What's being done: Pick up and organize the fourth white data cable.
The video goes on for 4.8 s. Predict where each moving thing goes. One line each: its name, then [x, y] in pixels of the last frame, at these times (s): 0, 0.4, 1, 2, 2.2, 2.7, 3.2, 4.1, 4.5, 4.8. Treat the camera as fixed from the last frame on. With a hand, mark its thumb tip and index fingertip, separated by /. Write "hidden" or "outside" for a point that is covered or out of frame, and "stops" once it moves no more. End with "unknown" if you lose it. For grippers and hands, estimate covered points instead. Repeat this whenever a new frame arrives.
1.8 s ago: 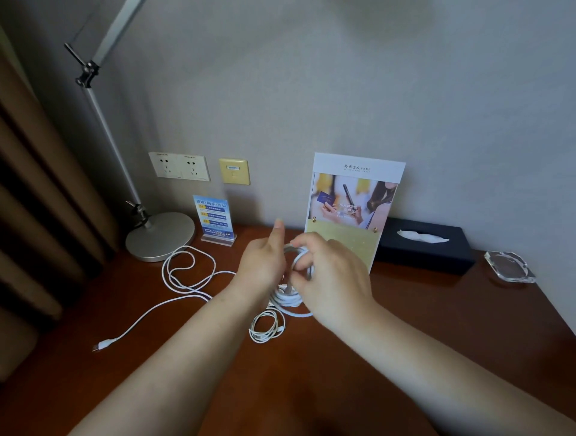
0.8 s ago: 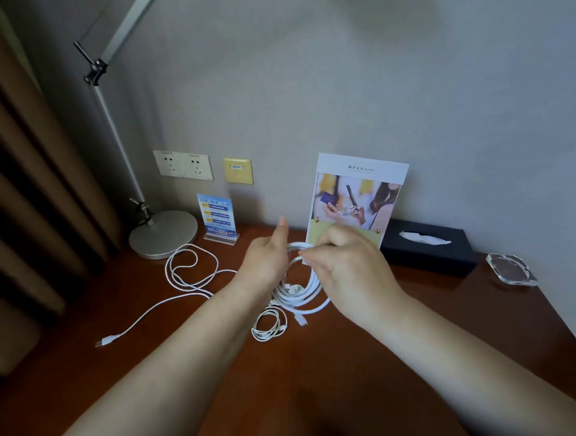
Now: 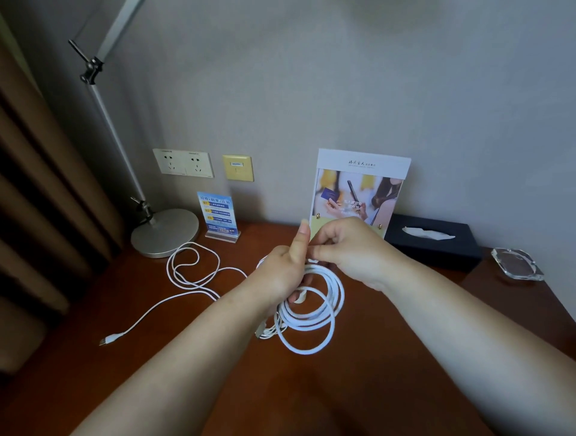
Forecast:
white braided data cable: [310, 301] [298, 297] [301, 305] [307, 289] [316, 270] [318, 275] [315, 286] [332, 293] [313, 261] [311, 305]
left hand: [308, 219]/[318, 273] [279, 230]/[287, 277] [285, 225]/[297, 268] [317, 243]/[315, 262] [306, 261]/[303, 237] [313, 254]/[326, 247] [315, 256]/[320, 259] [327, 267]/[321, 284] [302, 268]/[312, 266] [305, 316]/[316, 310]
right hand: [302, 250]/[307, 254] [299, 246]/[307, 254] [301, 242]/[295, 229] [304, 273]/[301, 272] [315, 254]/[306, 253] [310, 246]/[314, 254] [315, 249]/[309, 266] [331, 257]/[327, 255] [331, 248]/[306, 246] [315, 305]/[311, 305]

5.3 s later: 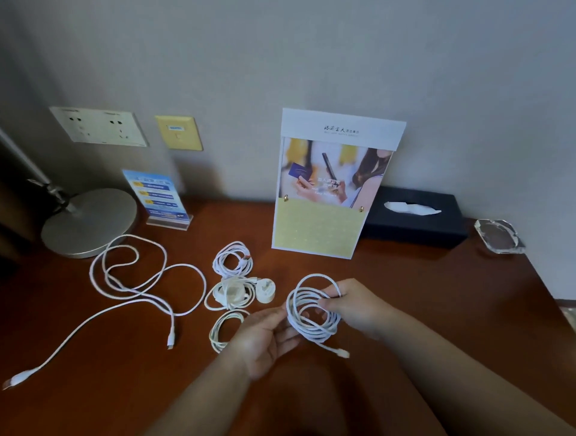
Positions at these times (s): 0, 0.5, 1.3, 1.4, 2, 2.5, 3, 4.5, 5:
white braided data cable: [314, 311] [310, 281] [297, 274] [299, 269] [302, 266] [299, 270] [303, 276] [301, 278] [305, 282]
left hand: [289, 300]/[305, 308] [306, 281]/[299, 288] [320, 324]/[302, 288] [319, 315]/[301, 279] [295, 282]/[302, 274] [293, 288]/[299, 279] [302, 303]/[304, 290] [304, 303]/[301, 296] [314, 290]/[302, 264]
right hand: [317, 298]/[316, 311] [322, 266]/[316, 269] [316, 266]/[311, 263] [319, 267]/[311, 260] [322, 293]/[323, 294] [355, 290]/[354, 292] [319, 268]/[319, 260] [305, 286]/[308, 265] [306, 288]/[311, 270]

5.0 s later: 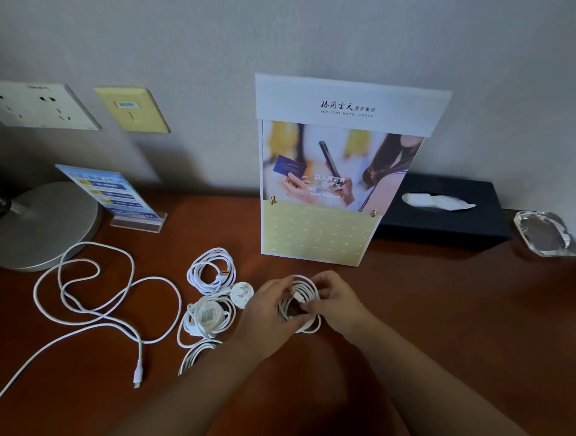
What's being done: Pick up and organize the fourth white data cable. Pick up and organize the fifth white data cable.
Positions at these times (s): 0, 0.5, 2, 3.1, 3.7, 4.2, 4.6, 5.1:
white braided data cable: [300, 302] [299, 309] [299, 283] stops
smooth white USB data cable: [93, 305] [93, 305] [93, 305] [93, 305] [92, 313] [29, 340] outside outside
left hand: [311, 315]/[297, 278] [292, 281]/[291, 284] [301, 301]/[279, 249] [249, 345]/[259, 337] [145, 353]/[126, 333] [117, 387]/[105, 393] outside/[4, 365] unknown
right hand: [302, 309]/[308, 287] [297, 294]/[292, 289] [306, 292]/[310, 295] [309, 319]/[308, 307] outside [69, 352]/[75, 374] outside outside

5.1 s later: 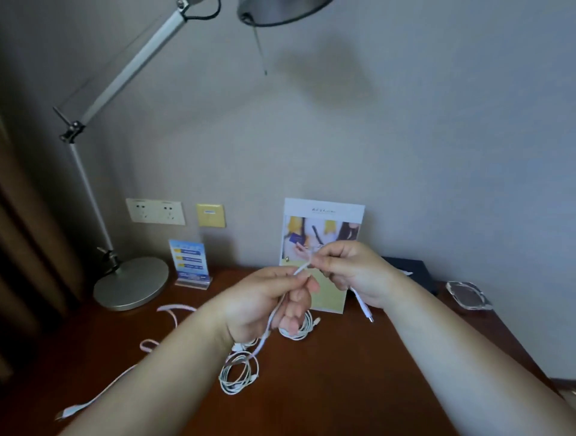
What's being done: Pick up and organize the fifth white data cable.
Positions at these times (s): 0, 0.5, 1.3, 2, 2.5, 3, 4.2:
smooth white USB data cable: [265, 333] [271, 330] [279, 336] [266, 312] [312, 345] [286, 334] [282, 306]
left hand: [317, 275]/[322, 295] [326, 269]/[308, 211] [319, 328]/[301, 339] [270, 237]/[252, 261] [280, 318]/[278, 353] [277, 266]/[292, 293] [285, 277]/[286, 290]
right hand: [309, 259]/[311, 266] [289, 284]/[290, 308] [288, 305]/[301, 309] [253, 330]/[261, 333] [303, 300]/[316, 297] [266, 295]/[264, 312] [276, 334]/[282, 333]

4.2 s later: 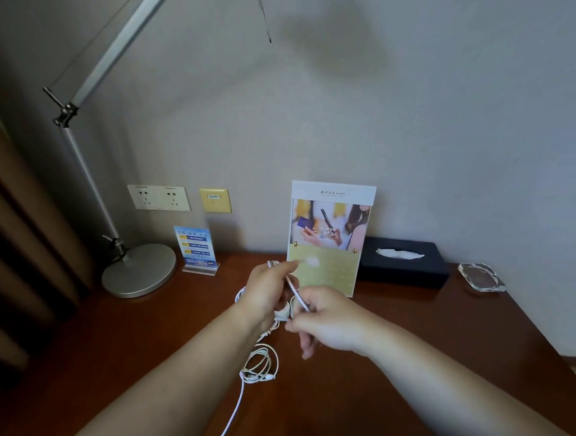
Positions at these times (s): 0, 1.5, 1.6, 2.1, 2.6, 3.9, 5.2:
smooth white USB data cable: [293, 293] [301, 313] [313, 313] [282, 305] [304, 331] [288, 308] [282, 290]
left hand: [295, 263]/[297, 277] [319, 268]/[303, 297] [324, 275]/[306, 314] [279, 248]/[281, 266] [320, 288]/[308, 342] [302, 277]/[268, 292] [293, 259]/[276, 278]
right hand: [289, 322]/[295, 321] [306, 316]/[307, 312] [319, 297]/[323, 300] [272, 318]/[279, 351] [318, 304]/[322, 304] [324, 286]/[321, 280] [291, 299]/[289, 283]

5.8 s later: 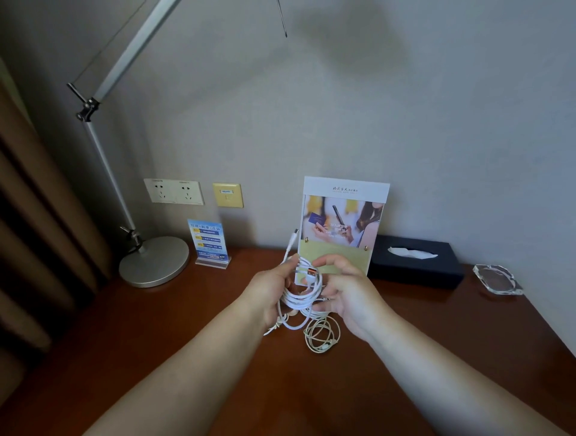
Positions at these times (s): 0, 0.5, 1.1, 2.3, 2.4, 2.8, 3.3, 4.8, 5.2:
smooth white USB data cable: [301, 289] [298, 290] [304, 303] [309, 305] [308, 305] [301, 308] [297, 304] [299, 310] [309, 318]
left hand: [303, 259]/[308, 279] [298, 264]/[304, 276] [310, 294]/[317, 293] [292, 311]/[316, 298] [290, 307]/[312, 296] [285, 297]/[295, 282] [282, 302]/[294, 289] [298, 326]/[316, 302] [305, 316]/[317, 311]
right hand: [319, 294]/[308, 269] [331, 238]/[328, 238] [305, 270]/[297, 252] [311, 279]/[302, 283] [302, 274]/[297, 280] [299, 321]/[288, 275] [305, 315]/[286, 280] [308, 309]/[303, 309] [304, 291]/[303, 292]

